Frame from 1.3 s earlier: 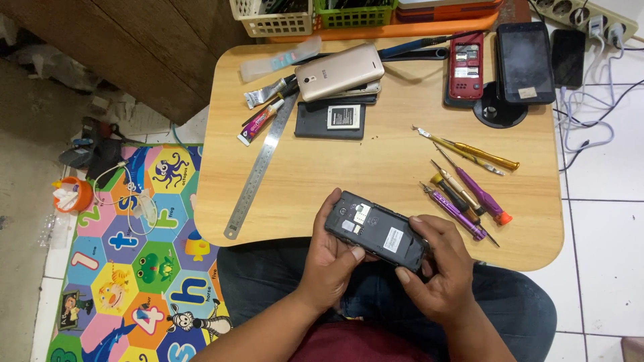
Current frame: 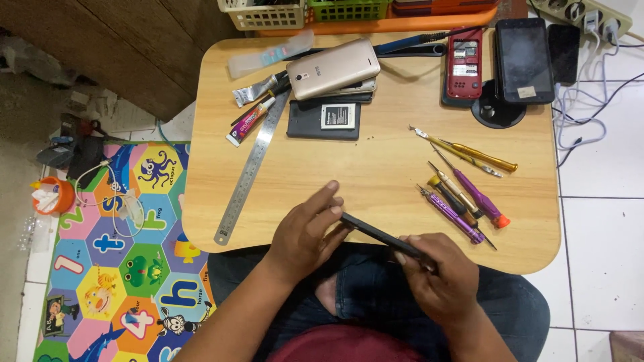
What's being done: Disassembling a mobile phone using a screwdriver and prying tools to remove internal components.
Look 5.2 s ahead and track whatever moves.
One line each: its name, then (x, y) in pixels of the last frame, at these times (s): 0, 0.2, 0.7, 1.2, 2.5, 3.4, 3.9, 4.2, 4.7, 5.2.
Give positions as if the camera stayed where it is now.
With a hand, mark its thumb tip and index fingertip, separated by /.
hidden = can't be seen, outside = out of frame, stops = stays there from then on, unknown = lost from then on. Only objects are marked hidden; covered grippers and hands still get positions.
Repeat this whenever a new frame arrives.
black smartphone without back cover: (387, 239) (379, 236) (369, 234) (366, 231) (378, 242) (376, 242) (378, 240) stops
thin flat metal prying tool: hidden hidden hidden hidden (451, 254) (452, 253) (447, 254) (448, 248) (457, 242) (453, 241)
left hand: (349, 223)/(338, 211) (351, 223)/(332, 202) (340, 228)/(341, 191) (335, 226)/(337, 209) (344, 266)/(356, 209) (340, 267)/(355, 209) (342, 261)/(358, 208) (348, 264)/(361, 211) (353, 273)/(357, 217) (353, 262)/(359, 216)
right hand: (398, 257)/(411, 241) (394, 257)/(406, 247) (393, 254)/(405, 247) (398, 248)/(399, 232) (432, 265)/(422, 217) (427, 262)/(422, 219) (424, 264)/(421, 222) (426, 261)/(422, 223) (432, 256)/(427, 219) (430, 253)/(427, 216)

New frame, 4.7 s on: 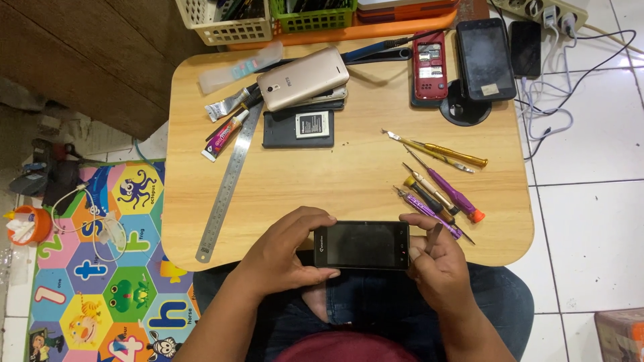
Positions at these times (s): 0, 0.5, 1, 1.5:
black smartphone without back cover: (361, 245) (361, 241) (314, 217) (307, 206)
thin flat metal prying tool: (433, 238) (429, 237) (372, 193) (362, 190)
left hand: (335, 278)/(334, 222) (334, 266)/(336, 220) (304, 250)/(289, 204) (317, 249)/(277, 208)
right hand: (410, 253)/(404, 217) (408, 251)/(403, 214) (386, 218)/(383, 194) (370, 207)/(374, 191)

